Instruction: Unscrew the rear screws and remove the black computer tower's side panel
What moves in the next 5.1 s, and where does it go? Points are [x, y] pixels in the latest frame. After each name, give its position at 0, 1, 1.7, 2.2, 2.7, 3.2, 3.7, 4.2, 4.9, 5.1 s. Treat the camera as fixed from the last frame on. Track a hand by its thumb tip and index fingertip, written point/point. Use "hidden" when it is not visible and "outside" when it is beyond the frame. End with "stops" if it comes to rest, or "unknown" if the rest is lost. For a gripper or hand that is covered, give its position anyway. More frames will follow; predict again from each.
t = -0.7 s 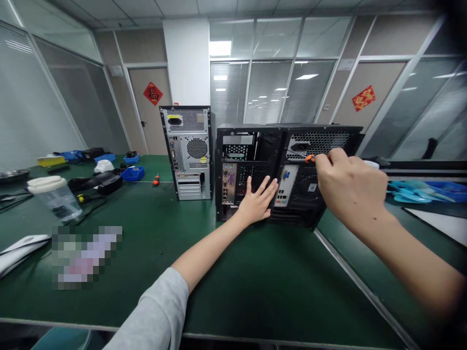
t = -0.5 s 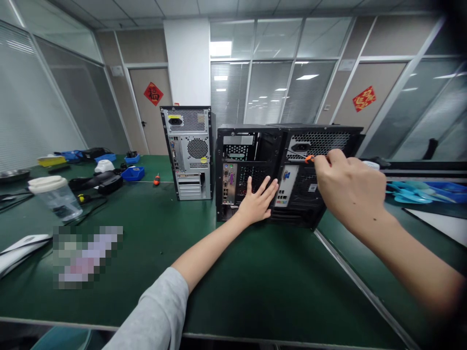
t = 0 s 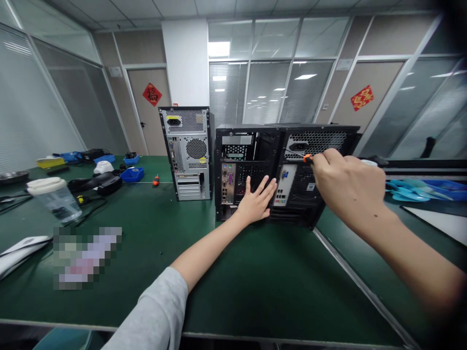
right hand: [320, 161]/[323, 172] [319, 167]/[321, 175] [311, 166]/[319, 177] [310, 169]/[318, 171] [313, 161]/[315, 171] [310, 160]/[316, 172] [315, 163]/[316, 172] [307, 161]/[315, 173] [306, 160]/[313, 170] [305, 159]/[313, 166]

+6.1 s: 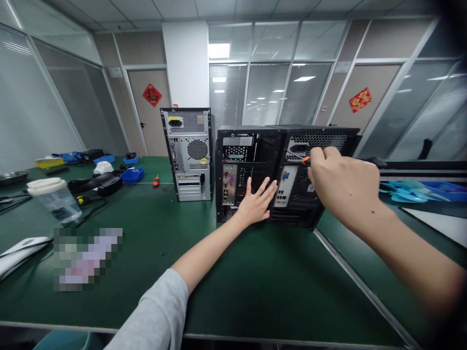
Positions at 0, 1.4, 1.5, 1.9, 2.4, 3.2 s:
right hand: [322, 165]/[316, 164] [314, 159]/[321, 173] [316, 159]/[322, 173] [323, 163]/[321, 172] [325, 164]/[321, 172] [317, 165]/[318, 174]

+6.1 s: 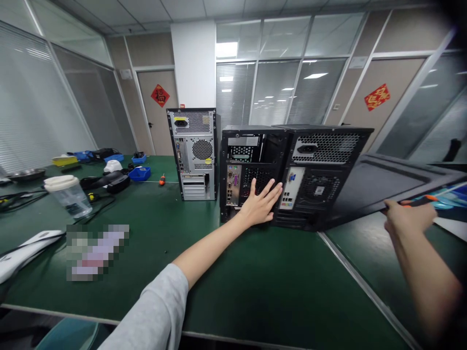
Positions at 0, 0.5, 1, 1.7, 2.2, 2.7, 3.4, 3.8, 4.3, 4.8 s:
orange and black screwdriver: [417, 200] [391, 190] [366, 180] [377, 179] [357, 201] [259, 250] [239, 247] [241, 228] [262, 220] [256, 223]
black computer side panel: [383, 187] [366, 183] [348, 179] stops
small dark screw: [166, 252] [166, 252] [166, 252] hidden hidden hidden [178, 250] [213, 214] [225, 203] [221, 207]
left hand: [273, 212]/[282, 189] [270, 213]/[281, 191] [266, 215]/[278, 196] [231, 215]/[240, 210] [181, 240]/[180, 238] [170, 253]/[166, 253] [172, 249]/[181, 251] [211, 220]/[213, 217] [225, 205]/[221, 200] [220, 206]/[219, 204]

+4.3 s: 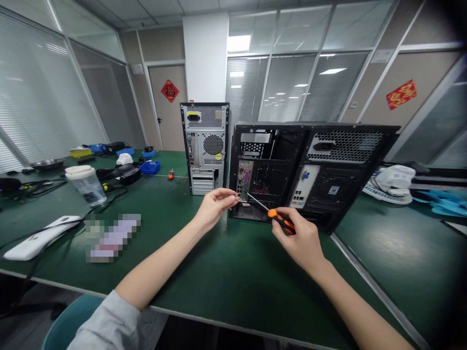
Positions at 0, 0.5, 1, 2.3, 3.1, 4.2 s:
orange and black screwdriver: [274, 215] [268, 218] [268, 219] [265, 218] [305, 235] [292, 243]
small dark screw: [239, 196] [234, 201] [235, 201] [237, 200] [300, 206] [285, 219]
left hand: [238, 199]/[233, 194] [234, 199]/[230, 198] [235, 200]/[232, 199] [237, 201]/[237, 199] [257, 226]/[260, 223] [267, 240]/[268, 237]
right hand: [274, 220]/[272, 215] [275, 224]/[268, 214] [275, 224]/[269, 214] [271, 225]/[266, 216] [299, 236]/[310, 247] [289, 242]/[299, 253]

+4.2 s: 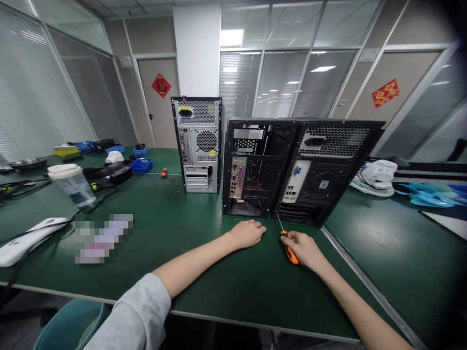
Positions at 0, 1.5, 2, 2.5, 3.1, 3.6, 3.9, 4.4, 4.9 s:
left hand: [261, 235]/[262, 232] [261, 235]/[262, 234] [283, 227]/[288, 237] [284, 227]/[292, 232] [282, 222]/[285, 228] [285, 224]/[285, 230] [285, 226]/[286, 230] [286, 229]/[286, 230] [288, 232]/[288, 231]
right hand: [282, 236]/[292, 246] [285, 228]/[287, 233] [280, 229]/[287, 234] [280, 232]/[287, 236] [277, 241]/[281, 240] [280, 240]/[286, 240] [282, 238]/[291, 246] [286, 238]/[294, 241] [286, 236]/[293, 240]

